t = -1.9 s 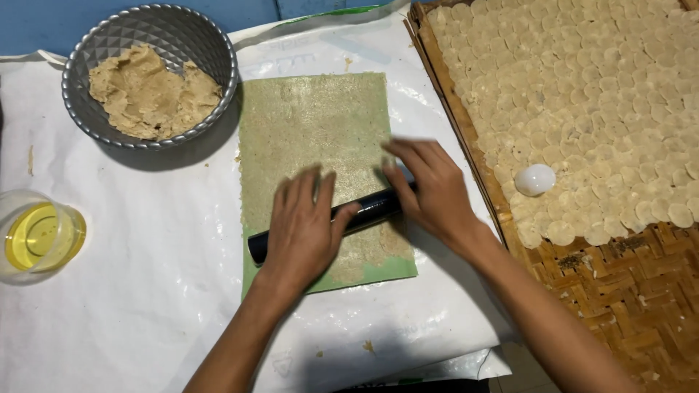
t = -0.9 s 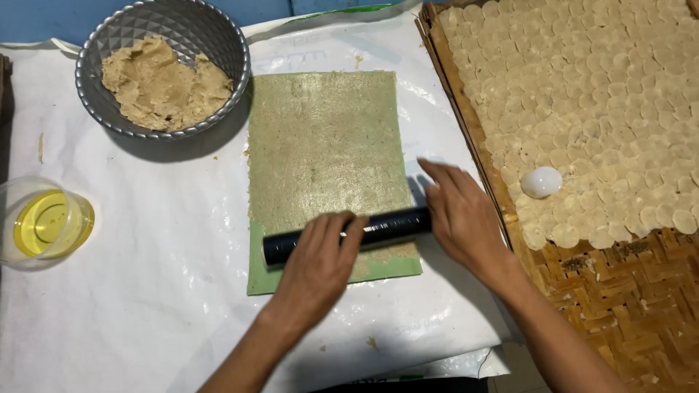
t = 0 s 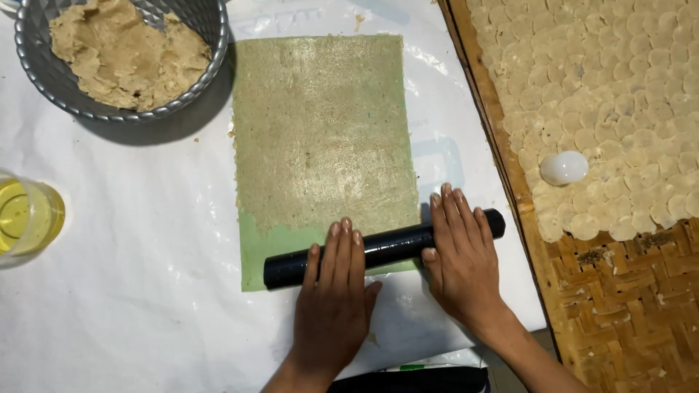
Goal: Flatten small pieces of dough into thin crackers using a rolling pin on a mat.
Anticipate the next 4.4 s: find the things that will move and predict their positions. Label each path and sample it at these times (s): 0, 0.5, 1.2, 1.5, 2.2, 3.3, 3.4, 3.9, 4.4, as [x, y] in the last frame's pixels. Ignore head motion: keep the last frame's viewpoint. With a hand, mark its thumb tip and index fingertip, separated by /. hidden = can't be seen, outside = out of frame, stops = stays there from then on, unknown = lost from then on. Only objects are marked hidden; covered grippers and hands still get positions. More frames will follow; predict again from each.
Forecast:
black rolling pin: [384, 248] [392, 290] [358, 226] [372, 247] [396, 307] [389, 273] [393, 277] [391, 282] [400, 274]
left hand: [380, 283]/[356, 234] [379, 311]/[369, 277] [351, 206]/[316, 164] [373, 252]/[337, 211] [377, 330]/[371, 297] [368, 289]/[336, 247] [378, 301]/[347, 261] [381, 314]/[360, 272] [379, 319]/[362, 280]
right hand: [428, 244]/[436, 198] [446, 306]/[448, 278] [367, 168]/[380, 125] [403, 223]/[414, 173] [468, 333]/[454, 292] [382, 255]/[376, 215] [390, 268]/[385, 227] [431, 282]/[423, 241] [426, 294]/[422, 280]

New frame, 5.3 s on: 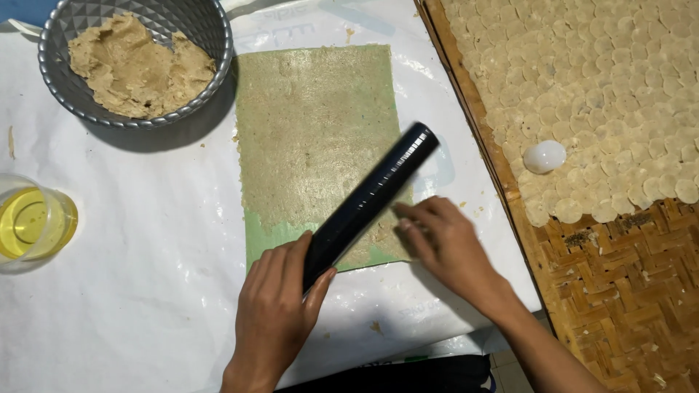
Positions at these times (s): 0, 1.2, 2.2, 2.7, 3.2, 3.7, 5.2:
black rolling pin: [352, 216] [358, 243] [361, 228] [356, 209] [366, 239] [371, 239] [395, 303]
left hand: [330, 271]/[307, 233] [348, 263]/[329, 225] [369, 246]/[336, 204] [359, 198]/[319, 160] [379, 260]/[342, 215] [374, 234]/[334, 196] [377, 323]/[370, 298]
right hand: [409, 224]/[403, 210] [405, 226]/[409, 178] [413, 205]/[415, 162] [402, 172]/[408, 133] [432, 224]/[423, 187] [419, 211]/[420, 169] [420, 276]/[420, 240]

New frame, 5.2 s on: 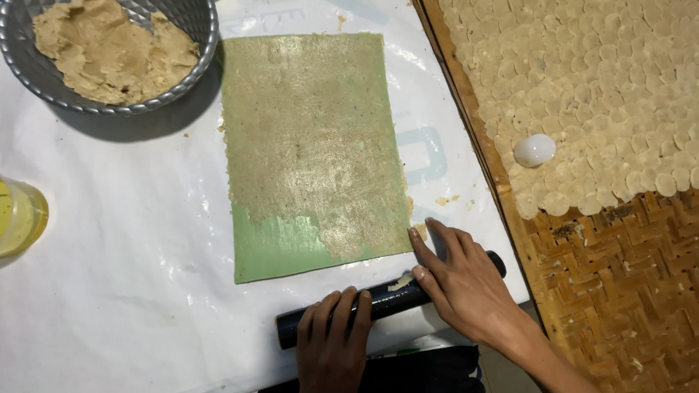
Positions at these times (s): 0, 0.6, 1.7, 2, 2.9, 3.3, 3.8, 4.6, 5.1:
black rolling pin: [391, 298] [394, 298] [391, 299] [393, 303] [400, 303] [400, 303] [401, 303] [365, 248] [362, 235]
small dough scrap: [401, 283] [401, 283] [401, 283] [420, 286] [373, 238] [360, 246] [360, 245] hidden hidden
left hand: [373, 318]/[366, 293] [375, 316]/[369, 291] [375, 320]/[368, 293] [371, 330]/[375, 308] [378, 328]/[377, 307] [376, 326]/[377, 302] [375, 325]/[376, 296] [345, 269]/[335, 233] [363, 255]/[323, 200]
right hand: [417, 271]/[415, 234] [435, 244]/[416, 205] [433, 206]/[430, 187] [450, 287]/[438, 264] [379, 249]/[374, 230] [371, 257]/[365, 240] [362, 245]/[368, 241] [388, 226]/[389, 195] [384, 212]/[387, 161]

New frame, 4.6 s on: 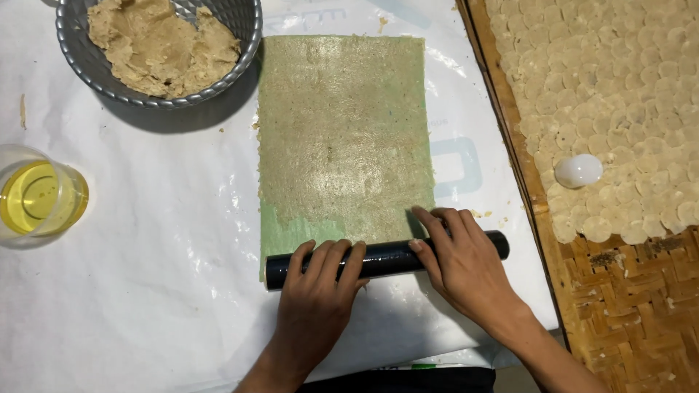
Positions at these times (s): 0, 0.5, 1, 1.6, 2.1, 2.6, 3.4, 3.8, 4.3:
black rolling pin: [388, 259] [386, 246] [388, 293] [385, 315] [390, 324] [389, 329] stops
small dough scrap: hidden hidden hidden [381, 307] [397, 314] [369, 293] [353, 238] stops
left hand: [366, 278]/[358, 242] [386, 266]/[349, 206] [391, 376]/[359, 304] [373, 317]/[362, 321] [383, 340]/[370, 319] [383, 347]/[364, 316] [371, 342]/[367, 305] [372, 343]/[369, 307] [363, 336]/[360, 304]
right hand: [414, 238]/[416, 206] [410, 224]/[417, 171] [436, 314]/[437, 265] [380, 332]/[380, 312] [415, 326]/[411, 297] [380, 299]/[375, 288] [460, 263]/[460, 248] [444, 268]/[437, 272] [464, 261]/[461, 259]

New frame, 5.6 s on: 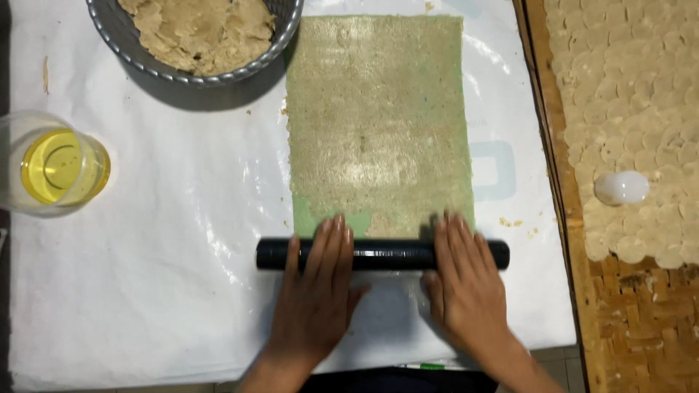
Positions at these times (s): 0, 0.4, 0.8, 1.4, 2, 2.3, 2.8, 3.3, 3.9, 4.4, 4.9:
black rolling pin: [382, 254] [398, 254] [411, 217] [408, 232] [433, 230] [433, 212] [438, 244] [440, 271] [436, 244] [439, 238] [440, 299]
left hand: [370, 283]/[347, 230] [366, 263]/[368, 233] [397, 206]/[374, 153] [392, 249]/[378, 194] [394, 251]/[374, 205] [394, 214]/[362, 164] [397, 269]/[374, 215] [403, 318]/[379, 262] [380, 261]/[379, 223] [398, 266]/[374, 208] [389, 320]/[386, 290]
right hand: [428, 267]/[440, 218] [444, 250]/[452, 203] [429, 188]/[445, 142] [434, 220]/[446, 172] [430, 208]/[437, 163] [426, 181]/[439, 133] [445, 234]/[453, 190] [450, 291]/[460, 245] [480, 229]/[464, 191] [458, 222]/[466, 177] [512, 335]/[507, 286]

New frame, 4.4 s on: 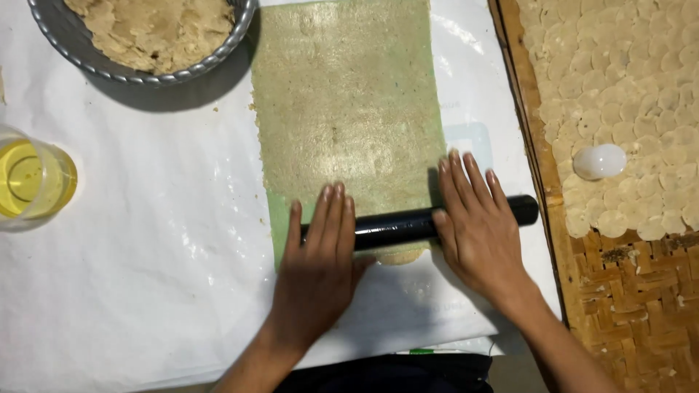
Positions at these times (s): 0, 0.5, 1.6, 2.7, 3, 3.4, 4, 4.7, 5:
black rolling pin: [417, 225] [421, 286] [272, 204] [276, 207] [276, 212] [269, 213] [351, 220] [381, 196] [386, 227]
green mat coated with thin dough: [351, 129] [351, 129] [351, 129] [351, 129] [351, 129] [351, 129] [372, 141] [365, 132] [365, 132]
small dough scrap: [399, 258] [399, 258] [398, 254] [365, 263] [339, 216] [332, 204] [354, 211] [381, 220] hidden
left hand: [377, 256]/[349, 199] [372, 311]/[366, 281] [264, 300]/[252, 275] [266, 305]/[249, 278] [265, 306]/[249, 277] [261, 307]/[245, 277] [285, 280]/[265, 240] [366, 203]/[331, 150] [364, 261]/[340, 204]
right hand: [436, 207]/[443, 161] [494, 317]/[488, 269] [427, 258]/[421, 251] [381, 272]/[376, 254] [351, 228]/[346, 205] [332, 228]/[331, 203] [395, 290]/[375, 264] [408, 181]/[417, 133] [418, 241]/[426, 188]

